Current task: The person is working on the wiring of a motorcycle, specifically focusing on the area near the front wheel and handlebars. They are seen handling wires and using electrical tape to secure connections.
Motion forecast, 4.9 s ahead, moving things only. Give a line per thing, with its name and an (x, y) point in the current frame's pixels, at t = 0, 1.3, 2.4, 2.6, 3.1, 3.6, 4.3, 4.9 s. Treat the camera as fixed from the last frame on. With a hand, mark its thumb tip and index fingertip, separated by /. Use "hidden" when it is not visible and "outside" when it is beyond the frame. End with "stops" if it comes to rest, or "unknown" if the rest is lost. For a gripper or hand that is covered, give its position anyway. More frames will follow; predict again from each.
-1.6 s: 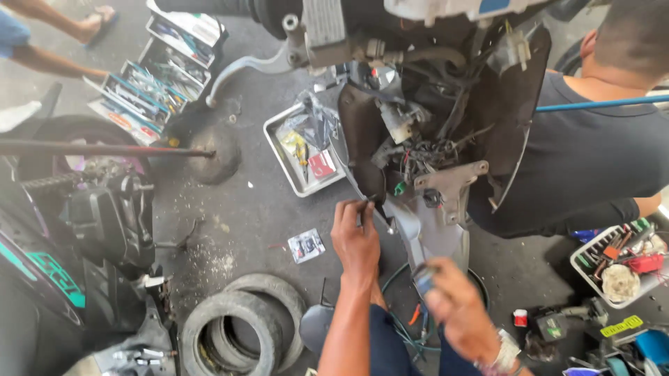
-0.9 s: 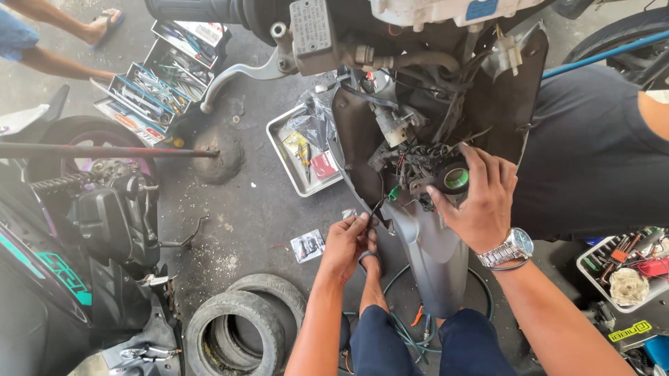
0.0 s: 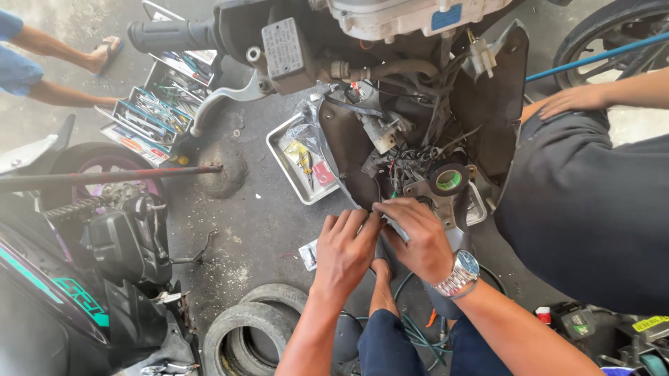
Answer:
wire with green connector: (392, 200) (380, 192) (385, 200) (387, 198) (389, 199) (390, 194) (387, 186) (383, 184)
left hand: (376, 219)/(377, 218) (358, 197)/(365, 196) (358, 222)/(359, 216) (355, 220)/(355, 239) (354, 215)/(357, 233) (376, 183)/(379, 178) (374, 201)/(378, 191) (374, 182)/(375, 183)
right hand: (381, 222)/(376, 205) (382, 194)/(376, 190) (371, 218)/(370, 220) (370, 218)/(369, 220) (375, 215)/(372, 217) (403, 197)/(397, 187) (383, 184)/(377, 177) (383, 185)/(376, 178)

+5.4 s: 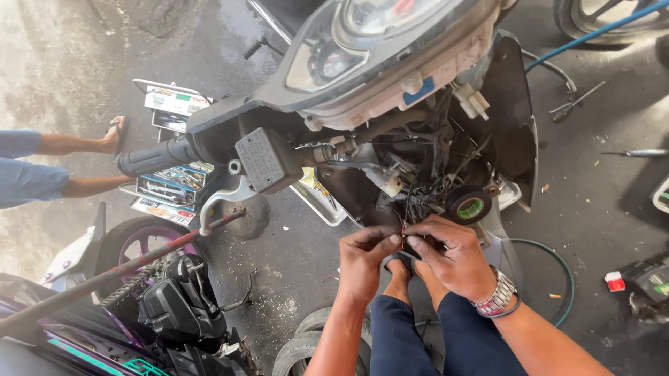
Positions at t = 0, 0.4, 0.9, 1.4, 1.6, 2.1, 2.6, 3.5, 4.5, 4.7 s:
right hand: (412, 233)/(401, 230) (415, 231)/(404, 231) (414, 242)/(409, 233) (415, 241)/(409, 230) (413, 242)/(405, 232) (405, 236)/(395, 229) (397, 227)/(400, 231) (401, 233)/(400, 230) (405, 232)/(402, 232) (408, 232)/(405, 234)

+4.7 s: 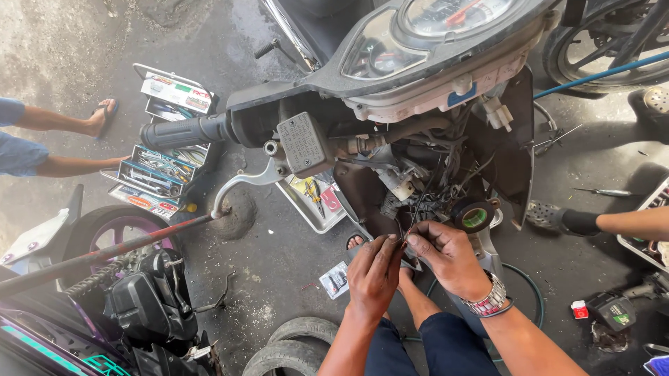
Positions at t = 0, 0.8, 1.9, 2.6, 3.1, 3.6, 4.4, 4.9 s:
wire with green connector: (409, 236) (405, 242) (404, 240) (406, 239) (413, 248) (411, 252) (411, 246) (411, 242)
thin black and red wire: (400, 228) (400, 229) (401, 227) (406, 226) (409, 229) (406, 224) (422, 221) (405, 229)
left hand: (401, 244)/(396, 237) (397, 255)/(397, 241) (398, 246)/(399, 247) (400, 245)/(401, 244) (401, 245)/(417, 244) (404, 239)/(407, 243) (422, 240)/(422, 240) (384, 240)/(383, 232)
right hand: (410, 239)/(406, 240) (410, 240)/(406, 241) (409, 239)/(406, 241) (409, 240)/(404, 239) (420, 253)/(413, 247) (416, 253)/(411, 249) (414, 253)/(409, 248) (459, 239)/(476, 225)

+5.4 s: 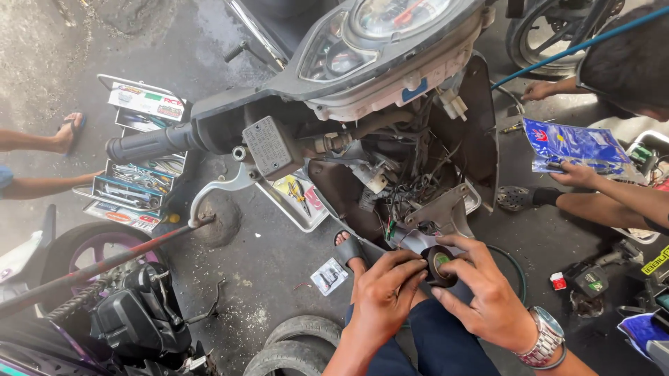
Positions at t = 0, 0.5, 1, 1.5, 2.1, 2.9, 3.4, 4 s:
black electrical tape roll with green core: (440, 265) (444, 281) (446, 294) (390, 306) (380, 280) (384, 233) (386, 228) (381, 225)
left hand: (422, 271)/(425, 261) (424, 285)/(420, 278) (431, 310)/(425, 280) (370, 304)/(368, 283) (374, 282)/(374, 278) (377, 229)/(381, 234) (379, 224)/(390, 227) (369, 231)/(381, 227)
right hand: (436, 291)/(439, 274) (434, 303)/(438, 288) (430, 312)/(435, 299) (371, 322)/(382, 312) (382, 254)/(393, 240) (376, 228)/(380, 226) (373, 224)/(375, 224) (373, 227)/(372, 222)

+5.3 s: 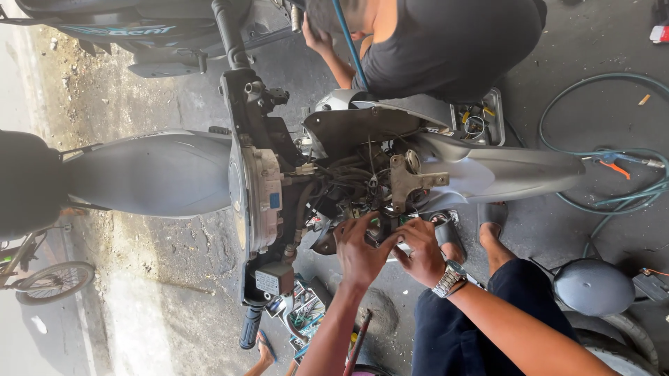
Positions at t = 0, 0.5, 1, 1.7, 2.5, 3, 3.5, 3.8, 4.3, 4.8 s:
black electrical tape roll with green core: (386, 225) (386, 255) (383, 263) (388, 232) (384, 258) (388, 232) (393, 239) (381, 259) (385, 238) (391, 235)
wire with green connector: (401, 222) (400, 226) (393, 239) (394, 239) (396, 239) (402, 224) (399, 230) (397, 234) (400, 225) (403, 221)
left hand: (399, 236)/(378, 214) (394, 263)/(379, 253) (391, 257)/(388, 253) (390, 247)/(385, 233) (386, 263)/(391, 270) (391, 247)/(387, 232) (395, 251)/(380, 231) (388, 260)/(369, 250) (387, 253)/(385, 240) (400, 244)/(391, 238)

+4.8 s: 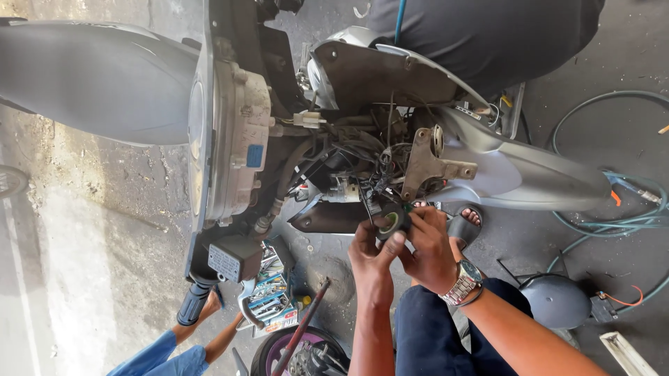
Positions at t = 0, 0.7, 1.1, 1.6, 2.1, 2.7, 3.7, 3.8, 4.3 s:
black electrical tape roll with green core: (391, 222) (378, 246) (383, 224) (385, 244) (377, 247) (381, 225) (375, 244) (376, 245) (400, 217)
left hand: (401, 237)/(389, 226) (378, 248)/(385, 262) (378, 236)/(385, 219) (397, 252)/(377, 223) (378, 246)/(386, 265) (378, 237)/(385, 225) (373, 242)/(383, 238) (378, 239)/(385, 232) (401, 235)/(395, 213)

